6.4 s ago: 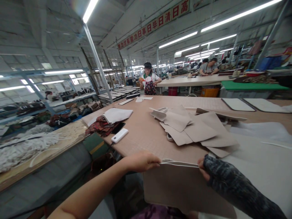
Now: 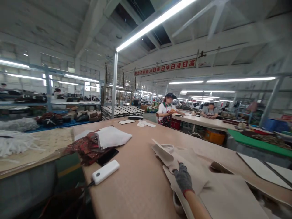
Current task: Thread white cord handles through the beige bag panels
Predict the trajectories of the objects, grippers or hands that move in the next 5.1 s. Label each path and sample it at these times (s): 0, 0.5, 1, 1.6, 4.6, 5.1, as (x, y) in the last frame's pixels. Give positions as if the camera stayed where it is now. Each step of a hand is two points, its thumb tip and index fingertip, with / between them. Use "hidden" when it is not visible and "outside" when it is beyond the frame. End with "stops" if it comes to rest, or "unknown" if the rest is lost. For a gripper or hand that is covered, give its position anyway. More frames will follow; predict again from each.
folded beige bag panel: (164, 155) (158, 161) outside outside hidden hidden
beige bag panel with white cord handle: (195, 170) (195, 170) (195, 170) (195, 170) (195, 170) (176, 170)
right hand: (173, 163)/(177, 159) (176, 181)/(174, 182) unknown

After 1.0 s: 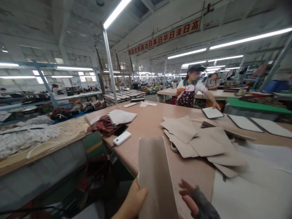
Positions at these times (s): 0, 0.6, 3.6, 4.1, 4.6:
folded beige bag panel: (155, 178) (162, 189) hidden hidden hidden
beige bag panel with white cord handle: (181, 129) (181, 129) (181, 129) (170, 128) (154, 173)
left hand: (148, 191)/(151, 177) (151, 179)/(148, 167) (155, 159)/(155, 156) unknown
right hand: (179, 196)/(177, 185) (178, 181)/(174, 183) (203, 135)/(203, 134) (178, 127)/(178, 126) (176, 185)/(175, 180)

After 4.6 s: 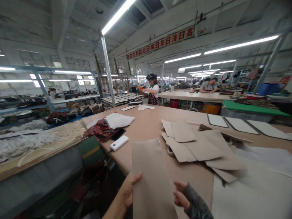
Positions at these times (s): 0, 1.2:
beige bag panel with white cord handle: (151, 179) (140, 195)
left hand: (143, 174)/(145, 170) (143, 174)/(141, 183)
right hand: (173, 192)/(172, 187) (142, 176)/(141, 183)

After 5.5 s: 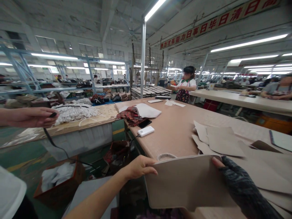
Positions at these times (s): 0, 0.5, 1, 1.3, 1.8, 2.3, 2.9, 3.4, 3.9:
beige bag panel with white cord handle: (187, 182) (183, 184) (177, 194) (176, 202) (171, 202) (159, 199) (168, 191) (176, 193) (173, 190)
left hand: (159, 174)/(162, 171) (158, 168)/(161, 163) (167, 172)/(165, 182) (172, 178)/(171, 184) (176, 177)/(168, 183) (175, 169)/(167, 176) (163, 152)/(170, 168) (155, 171)/(161, 164) (159, 176)/(164, 168)

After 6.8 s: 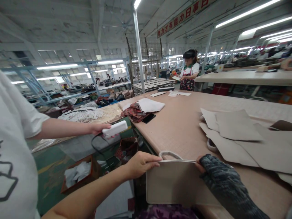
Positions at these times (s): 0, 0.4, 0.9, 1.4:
left hand: (159, 166)/(163, 161) (159, 164)/(162, 165) (168, 168)/(170, 166) (158, 162)/(161, 167)
right hand: (200, 164)/(200, 163) (199, 163)/(201, 163) (196, 166)/(192, 166) (211, 165)/(208, 151)

